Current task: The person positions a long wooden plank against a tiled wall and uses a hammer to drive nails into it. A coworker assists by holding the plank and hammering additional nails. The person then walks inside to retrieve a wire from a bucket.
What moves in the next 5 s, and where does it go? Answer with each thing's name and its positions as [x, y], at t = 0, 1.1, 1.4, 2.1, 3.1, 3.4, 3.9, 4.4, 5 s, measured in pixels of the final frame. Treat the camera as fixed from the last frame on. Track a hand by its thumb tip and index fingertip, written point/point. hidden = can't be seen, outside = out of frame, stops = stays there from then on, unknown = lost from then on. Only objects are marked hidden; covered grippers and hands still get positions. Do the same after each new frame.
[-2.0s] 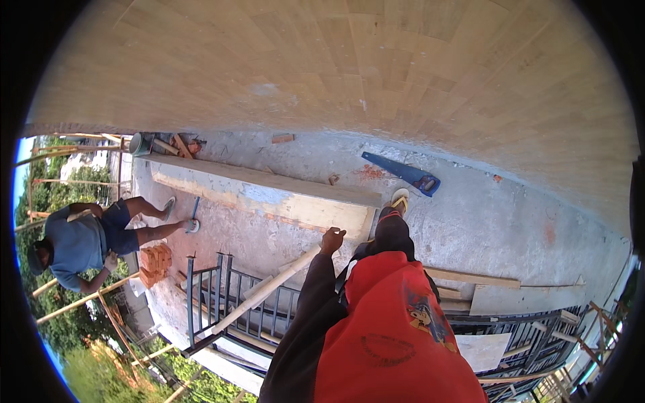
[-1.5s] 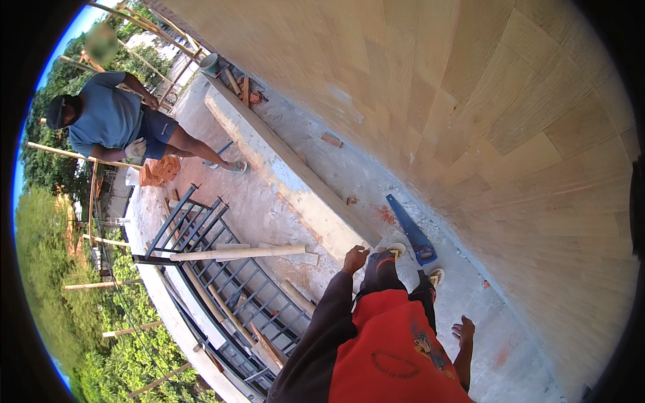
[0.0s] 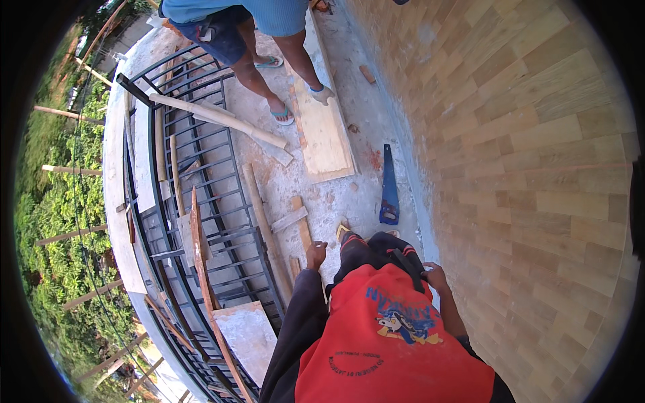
left hand: [325, 242]/[323, 244] [335, 254]/[328, 250] [376, 288]/[372, 282] [434, 308]/[433, 304] [433, 384]/[434, 378] outside outside outside outside
right hand: [422, 274]/[423, 264] [410, 330]/[412, 325] [380, 375]/[382, 375] [352, 337]/[347, 335] outside outside outside outside outside

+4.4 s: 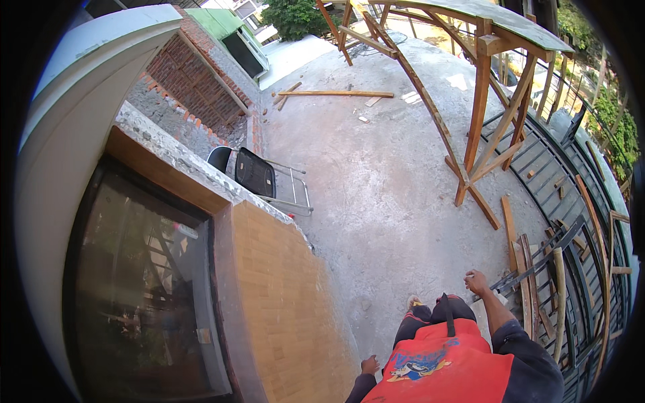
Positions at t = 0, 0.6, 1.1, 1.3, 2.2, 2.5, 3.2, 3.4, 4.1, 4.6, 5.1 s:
left hand: [376, 354]/[376, 354] [346, 240]/[348, 245] [311, 197]/[315, 200] [300, 168]/[300, 171] [265, 162]/[269, 166] [239, 148]/[241, 151] [233, 162]/[234, 166] [215, 169]/[216, 172] [203, 219]/[203, 222] [176, 234]/[179, 236] [177, 245]/[180, 245]
right hand: [466, 280]/[466, 277] [423, 201]/[427, 203] [365, 141]/[366, 142] [366, 153]/[369, 154] [282, 109]/[283, 109] [268, 127]/[269, 128] [225, 156]/[227, 157] [208, 164]/[208, 165] [203, 177]/[205, 178] [185, 205]/[186, 205] [154, 241]/[155, 240]

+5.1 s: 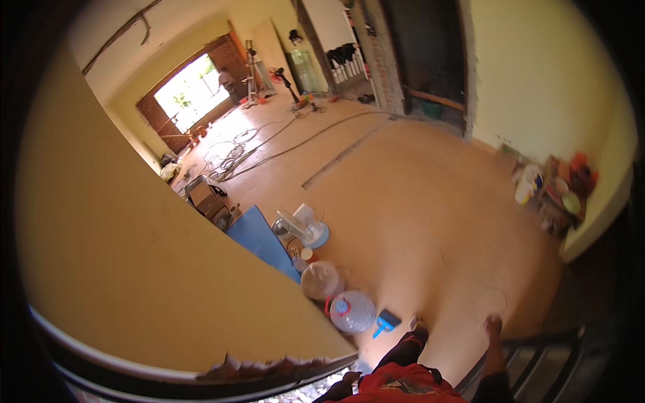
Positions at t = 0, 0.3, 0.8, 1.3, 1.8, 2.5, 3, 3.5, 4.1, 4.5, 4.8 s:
left hand: [360, 373]/[356, 375] [388, 270]/[387, 270] [373, 259]/[374, 262] [345, 197]/[344, 200] [335, 174]/[337, 176] [287, 145]/[288, 148] [285, 146]/[287, 149] [259, 141]/[260, 143] [252, 135]/[253, 136] [241, 133]/[242, 133] [231, 123]/[231, 125]
right hand: [485, 319]/[484, 323] [448, 296]/[448, 300] [463, 203]/[466, 203] [413, 177]/[415, 179] [388, 150]/[391, 152] [348, 135]/[350, 136] [304, 114]/[307, 115] [292, 120]/[295, 121] [262, 107]/[264, 108] [255, 108]/[257, 109] [266, 114]/[267, 116]

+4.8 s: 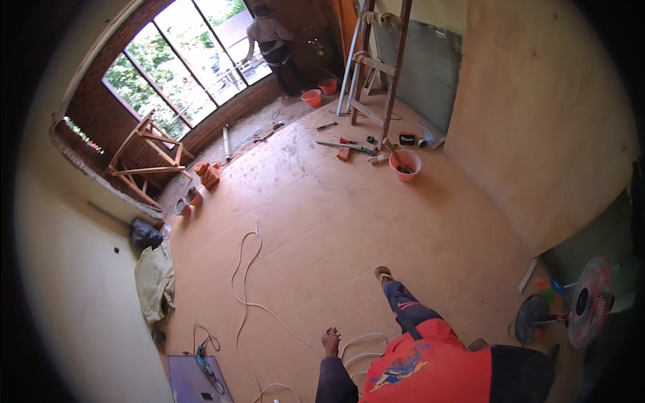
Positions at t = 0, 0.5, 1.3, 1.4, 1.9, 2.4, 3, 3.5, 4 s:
left hand: [334, 328]/[334, 328] [322, 295]/[324, 299] [274, 177]/[276, 183] [276, 177]/[277, 181] [259, 155]/[261, 160] [257, 127]/[258, 132] [285, 108]/[285, 110] [295, 97]/[296, 99] [298, 84]/[299, 87]
right hand: [469, 350]/[468, 349] [361, 177]/[363, 177] [344, 163]/[350, 167] [341, 143]/[345, 147] [308, 118]/[315, 119] [294, 98]/[296, 98] [289, 88]/[292, 89] [288, 85]/[289, 86] [303, 94]/[305, 93]

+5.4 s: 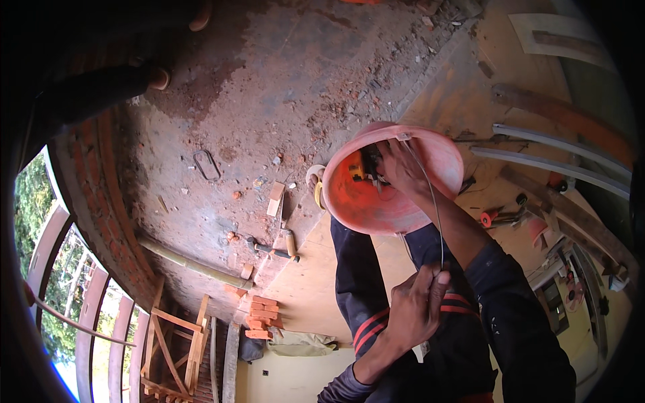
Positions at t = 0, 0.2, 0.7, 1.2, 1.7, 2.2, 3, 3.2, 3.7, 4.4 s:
pink-orange bucket with wire handle: [388, 181] [391, 190] [395, 198] [396, 205] [454, 295] [490, 336] [541, 302] [551, 285] [557, 272] [553, 271]
handful of metal nails: hidden hidden hidden hidden [417, 243] [443, 291] [525, 299] [533, 286] [536, 232] hidden
left hand: [444, 273]/[442, 270] [441, 273]/[438, 271] [442, 286]/[439, 284] [443, 315]/[439, 312] [437, 374]/[430, 369] [460, 357]/[452, 355] [527, 318]/[523, 320] [537, 300]/[532, 303] [547, 284]/[543, 289] [545, 292]/[540, 296]
right hand: [380, 161]/[381, 139] [378, 164]/[376, 145] [388, 173]/[386, 158] [389, 183]/[393, 175] [412, 257]/[421, 249] [437, 299]/[439, 297] [525, 305]/[521, 300] [533, 291]/[530, 286] [537, 234]/[532, 232] [540, 268]/[542, 264]

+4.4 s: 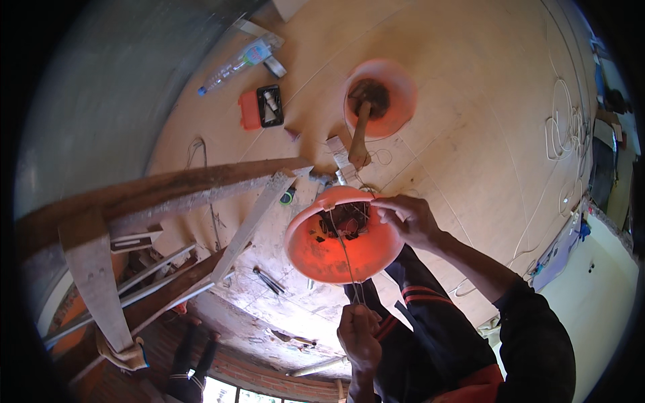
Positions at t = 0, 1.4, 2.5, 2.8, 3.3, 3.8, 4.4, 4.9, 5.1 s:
pink-orange bucket with wire handle: [344, 236] [327, 318] [320, 328] [320, 328] [312, 309] [323, 290] [320, 271] [304, 282] [305, 286]
small bunch of metal nails: hidden hidden hidden hidden [356, 257] [369, 274] [413, 148] hidden hidden
left hand: [356, 307]/[369, 315] [385, 363]/[382, 357] [372, 367]/[368, 363] [371, 366]/[367, 361] [369, 352]/[366, 348] [361, 333]/[364, 332] [332, 319]/[344, 317] [317, 328]/[331, 330] [329, 332]/[339, 328]
right hand: [382, 214]/[377, 202] [353, 268]/[340, 252] [355, 270]/[342, 254] [351, 270]/[345, 262] [364, 258]/[358, 252] [367, 279]/[369, 272] [414, 155]/[413, 156] [398, 141]/[399, 136] [366, 243]/[364, 236]

